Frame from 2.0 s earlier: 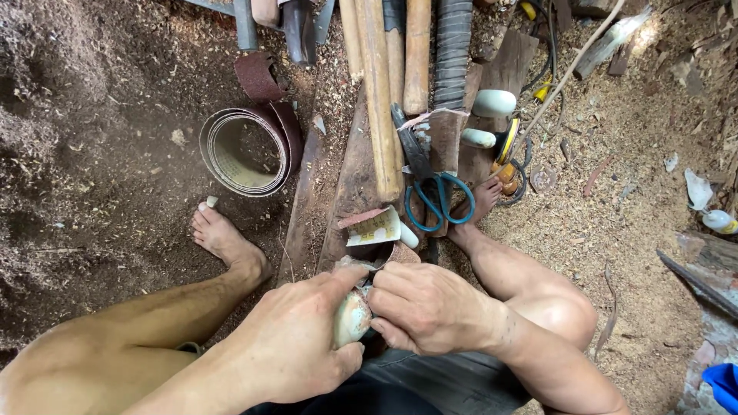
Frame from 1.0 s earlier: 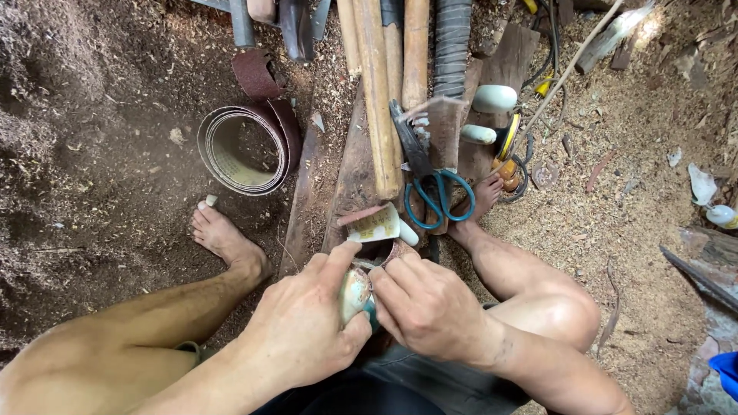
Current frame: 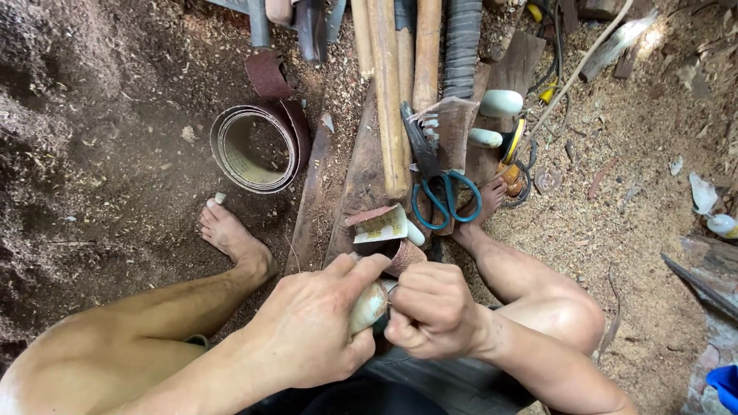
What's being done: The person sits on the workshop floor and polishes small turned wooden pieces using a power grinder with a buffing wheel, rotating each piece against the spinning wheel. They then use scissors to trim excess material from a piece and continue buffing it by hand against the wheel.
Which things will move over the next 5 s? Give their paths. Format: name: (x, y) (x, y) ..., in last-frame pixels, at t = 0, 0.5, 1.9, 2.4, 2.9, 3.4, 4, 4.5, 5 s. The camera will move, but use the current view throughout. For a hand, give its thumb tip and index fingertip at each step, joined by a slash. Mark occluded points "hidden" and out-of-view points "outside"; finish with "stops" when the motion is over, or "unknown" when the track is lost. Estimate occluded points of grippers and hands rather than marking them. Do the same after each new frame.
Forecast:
pale green rounded workpiece: (367, 309) (364, 308) (368, 303) (363, 287) (351, 276) (358, 282) (362, 275) (364, 294) (359, 273)
left hand: (367, 330)/(384, 254) (366, 341)/(388, 255) (371, 331)/(389, 256) (361, 309)/(380, 248) (357, 294)/(364, 240) (370, 295)/(361, 238) (365, 295)/(368, 240) (375, 310)/(363, 243) (372, 289)/(367, 236)
right hand: (393, 308)/(413, 311) (392, 340)/(410, 314) (470, 258)/(464, 255) (383, 313)/(407, 306) (378, 287)/(385, 283) (392, 292)/(390, 279) (393, 276)/(401, 281) (395, 307)/(402, 280) (387, 278)/(397, 278)

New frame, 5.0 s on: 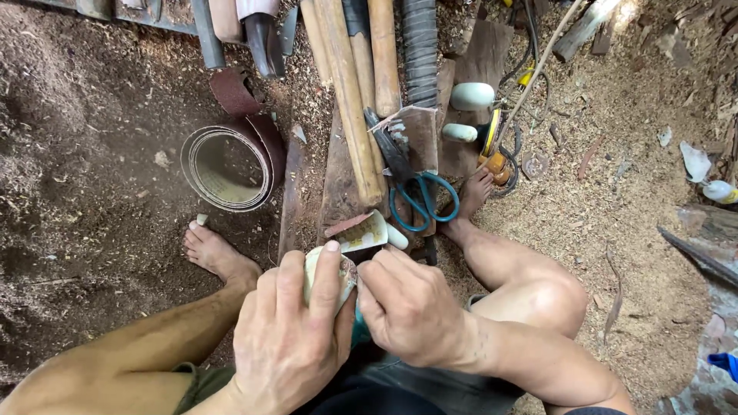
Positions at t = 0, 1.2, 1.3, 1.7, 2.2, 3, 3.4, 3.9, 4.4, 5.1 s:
pale green rounded workpiece: (330, 279) (340, 305) (342, 305) (341, 295) (336, 267) (349, 308) (354, 291) (352, 296) (349, 300) (340, 325)
left hand: (348, 293)/(331, 242) (358, 323)/(339, 258) (356, 323)/(340, 260) (346, 305)/(344, 261) (343, 276)/(336, 236) (355, 305)/(346, 264) (352, 295)/(358, 257) (354, 293)/(349, 262) (356, 301)/(355, 279) (361, 312)/(328, 282)
right hand: (360, 280)/(369, 280) (373, 342)/(384, 288) (366, 343)/(380, 293) (370, 302)/(377, 291) (367, 261)/(373, 265) (402, 307)/(415, 275) (377, 308)/(388, 293) (406, 243)/(409, 248) (369, 328)/(385, 303) (661, 145)/(623, 186)

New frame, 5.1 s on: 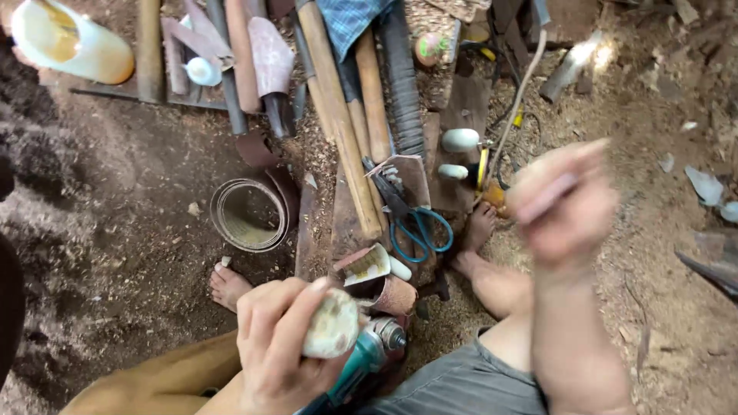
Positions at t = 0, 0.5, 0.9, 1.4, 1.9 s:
pale green rounded workpiece: (329, 324) (330, 306) (326, 299) (330, 330) (358, 319)
left hand: (350, 315)/(314, 285) (337, 310)/(341, 277) (335, 307)/(336, 268) (344, 322)/(340, 307) (368, 330)/(351, 289)
right hand: (608, 154)/(576, 191) (358, 328)/(359, 303) (351, 315)/(356, 300) (526, 198)/(512, 190) (389, 345)/(375, 246)

